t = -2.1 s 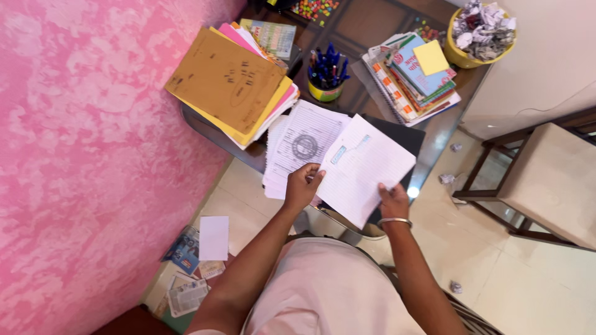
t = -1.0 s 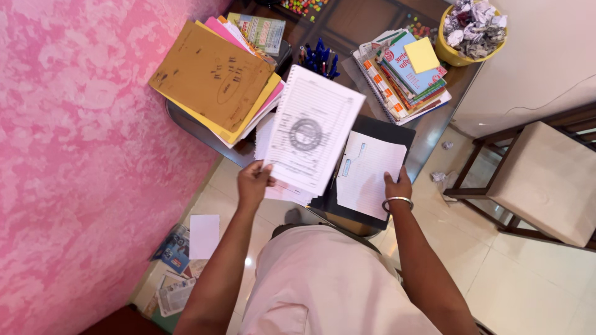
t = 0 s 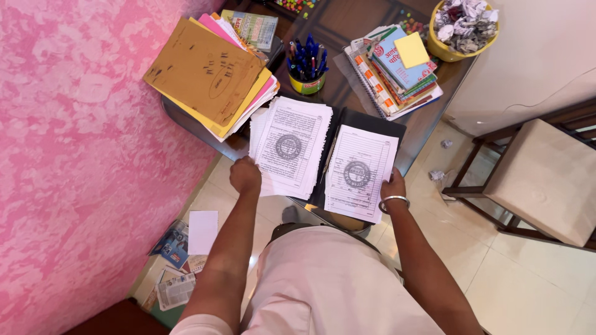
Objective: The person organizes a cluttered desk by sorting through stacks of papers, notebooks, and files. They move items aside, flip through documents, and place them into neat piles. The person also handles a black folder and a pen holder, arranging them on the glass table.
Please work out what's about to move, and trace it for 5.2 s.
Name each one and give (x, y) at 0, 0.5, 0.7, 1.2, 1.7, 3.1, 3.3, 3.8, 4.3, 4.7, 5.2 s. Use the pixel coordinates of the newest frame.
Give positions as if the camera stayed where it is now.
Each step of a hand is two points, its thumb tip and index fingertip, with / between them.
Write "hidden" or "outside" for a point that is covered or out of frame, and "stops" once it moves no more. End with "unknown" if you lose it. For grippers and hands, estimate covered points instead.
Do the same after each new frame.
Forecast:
text page with round seal: (291, 144) (294, 150) (295, 127) (358, 157) (362, 166) hidden hidden hidden hidden hidden hidden
text page with round seal: hidden hidden hidden (293, 140) (293, 143) (356, 162) (359, 177) (359, 177) (359, 177) (359, 177) hidden
blank lined sheet with torn edge: hidden hidden hidden hidden hidden (288, 145) (285, 144) (290, 150) (300, 137) (374, 137) (365, 167)
left hand: (255, 165)/(252, 161) (260, 169)/(258, 163) (262, 159)/(262, 155) (300, 168)/(296, 159) (267, 169)/(260, 164) (261, 169)/(253, 165) (247, 163)/(246, 159) (247, 166)/(249, 156) (258, 157)/(262, 152) (299, 162)/(297, 156) (257, 165)/(249, 157)
right hand: (386, 179)/(389, 168) (385, 175)/(397, 167) (385, 172)/(395, 168) (387, 174)/(390, 169) (388, 186)/(394, 175) (377, 192)/(392, 181) (375, 189)/(392, 180) (379, 189)/(399, 178) (366, 179)/(370, 171) (381, 160)/(383, 160) (383, 181)/(398, 169)

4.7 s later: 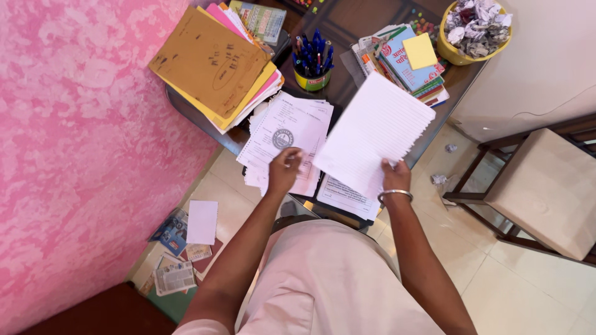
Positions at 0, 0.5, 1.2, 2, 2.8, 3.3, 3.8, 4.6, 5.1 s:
blank lined sheet with torn edge: (375, 136) (366, 165) (341, 202) hidden hidden hidden hidden hidden hidden
printed letter with round seal: (287, 139) (288, 134) (361, 150) (362, 166) (384, 155) hidden hidden hidden hidden
printed question sheet with round seal: hidden hidden (294, 135) (287, 139) (342, 144) (369, 168) (363, 163) hidden hidden
handwritten notes sheet: hidden hidden hidden hidden (284, 141) (284, 141) (286, 141) (372, 170) (362, 167)
left hand: (300, 158)/(298, 152) (257, 160)/(250, 151) (312, 175)/(312, 172) (252, 161)/(251, 158) (298, 172)/(302, 164) (262, 173)/(246, 161) (253, 162)/(252, 154) (273, 169)/(260, 159) (254, 165)/(253, 165)
right hand: (382, 159)/(384, 159) (383, 181)/(399, 169) (379, 169)/(378, 165) (384, 183)/(399, 171) (362, 172)/(365, 165) (393, 193)/(398, 183) (380, 182)/(394, 174) (389, 182)/(390, 176) (372, 188)/(394, 176)

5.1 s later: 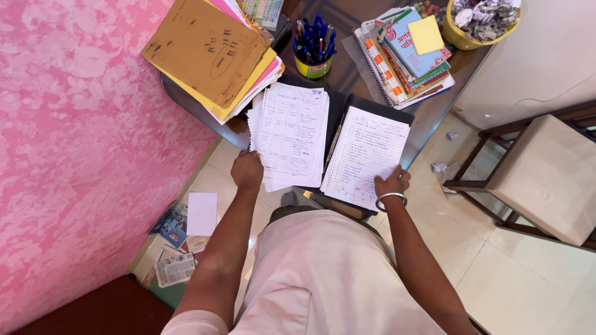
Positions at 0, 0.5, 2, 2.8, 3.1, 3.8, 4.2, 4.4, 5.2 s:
handwritten table sheet: (290, 132) (285, 131) (380, 165) (392, 142) hidden hidden hidden hidden hidden
printed form with round seal: hidden hidden (286, 134) (347, 134) (382, 151) (368, 159) (387, 158) (387, 158) hidden
printed sheet with black header bars: hidden hidden hidden (289, 136) (289, 136) (278, 129) (349, 138) (352, 150) (376, 157)
plain white sheet: hidden hidden hidden hidden hidden hidden (357, 80) (422, 168) (422, 168)
left hand: (258, 156)/(256, 156) (252, 152)/(251, 147) (262, 159)/(247, 148) (306, 159)/(306, 155) (280, 156)/(266, 148) (244, 149)/(246, 142) (303, 156)/(305, 152) (311, 168)/(309, 164) (296, 166)/(288, 159)
right hand: (377, 178)/(399, 166) (382, 173)/(393, 162) (399, 178)/(404, 175) (377, 152)/(373, 151) (398, 166)/(400, 162) (389, 167)/(403, 158) (378, 154)/(376, 153) (379, 163)/(378, 162) (398, 178)/(400, 176)

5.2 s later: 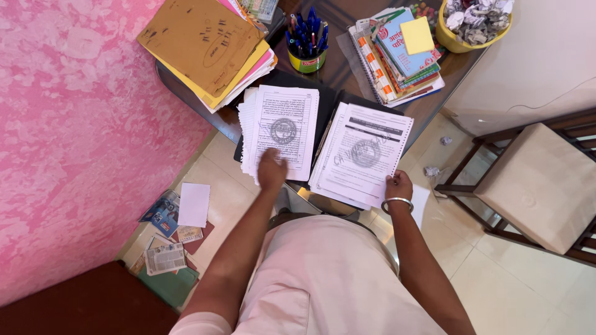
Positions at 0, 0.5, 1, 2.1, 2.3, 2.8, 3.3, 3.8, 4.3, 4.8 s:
text page with round seal: (284, 131) (285, 129) (281, 124) (364, 151) (363, 152) (358, 154) hidden hidden hidden hidden
text page with round seal: hidden hidden hidden (288, 132) (281, 126) (313, 118) (374, 154) (360, 153) hidden hidden
sheet with seal and CA mark: hidden hidden hidden hidden hidden (253, 120) (253, 120) (265, 121) (336, 139) (361, 157)
left hand: (285, 159)/(278, 152) (254, 154)/(251, 154) (262, 145)/(260, 139) (265, 158)/(258, 152) (254, 151)/(253, 148) (272, 143)/(273, 137) (267, 154)/(251, 144) (248, 140)/(246, 135) (286, 149)/(283, 147) (262, 159)/(254, 151)
right hand: (387, 175)/(389, 173) (377, 177)/(385, 167) (369, 169)/(378, 162) (389, 176)/(395, 164) (388, 180)/(397, 165) (372, 159)/(378, 156) (395, 163)/(398, 161) (370, 162)/(397, 154) (363, 154)/(362, 150) (392, 170)/(397, 162)

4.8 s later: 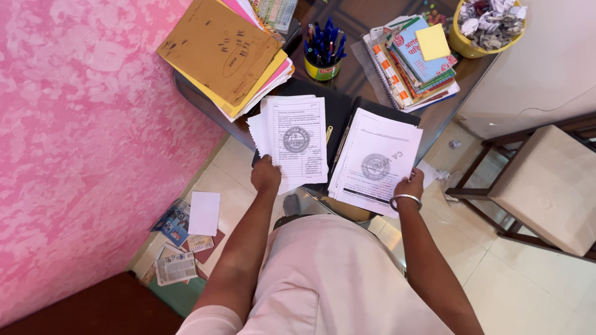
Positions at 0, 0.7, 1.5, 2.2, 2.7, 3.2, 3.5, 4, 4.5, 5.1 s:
sheet with seal and CA mark: (377, 165) (402, 144) hidden hidden hidden hidden hidden hidden hidden hidden
printed table sheet with round seal: (298, 140) (360, 141) (375, 161) (396, 145) hidden hidden hidden hidden hidden hidden
blank lined sheet with torn edge: hidden (280, 134) (283, 140) (353, 150) (378, 159) (375, 157) (375, 157) (375, 157) (375, 157) hidden
white sheet with faint lettering: hidden hidden hidden (289, 134) (289, 134) (283, 136) (296, 138) (314, 143) (383, 149) (368, 198)
blank lined sheet with torn edge: hidden hidden hidden hidden hidden hidden (304, 97) (311, 90) (315, 122) (364, 144)
left hand: (278, 167)/(270, 159) (313, 157)/(312, 156) (263, 158)/(259, 161) (322, 160)/(321, 152) (271, 161)/(251, 150) (250, 150)/(250, 142) (265, 149)/(262, 151) (280, 141)/(267, 148) (279, 142)/(275, 140) (332, 158)/(326, 149)
right hand: (407, 177)/(412, 170) (382, 160)/(382, 159) (384, 183)/(402, 175) (373, 166)/(373, 162) (402, 178)/(408, 173) (390, 180)/(405, 172) (392, 178)/(400, 170) (346, 155)/(344, 157) (401, 163)/(406, 161) (395, 159)/(394, 159)

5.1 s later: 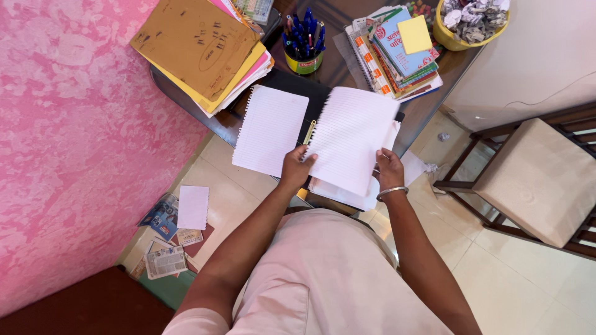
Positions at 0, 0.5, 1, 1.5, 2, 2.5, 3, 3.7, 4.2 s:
black-lined file folder with white cover: (314, 126) (314, 126) (314, 126) (314, 126) (324, 152) (360, 163) (402, 165) (454, 188) (364, 146)
blank lined sheet with torn edge: (349, 140) (365, 157) (361, 157) (381, 153) hidden hidden hidden hidden hidden
blank sheet with perforated edge: (270, 130) (270, 130) (262, 123) (341, 149) (352, 159) (366, 164) (381, 167) hidden hidden
left hand: (316, 155)/(311, 146) (254, 161)/(232, 153) (231, 148)/(238, 133) (309, 167)/(312, 160) (266, 162)/(248, 165) (306, 182)/(304, 177) (329, 197)/(330, 178) (334, 173)/(332, 168) (320, 175)/(312, 160)
right hand: (380, 155)/(380, 154) (388, 171)/(395, 164) (377, 177)/(397, 178) (383, 169)/(381, 184) (359, 187)/(376, 186) (377, 181)/(388, 185) (391, 184)/(390, 183) (389, 178)/(395, 168) (376, 162)/(383, 151)

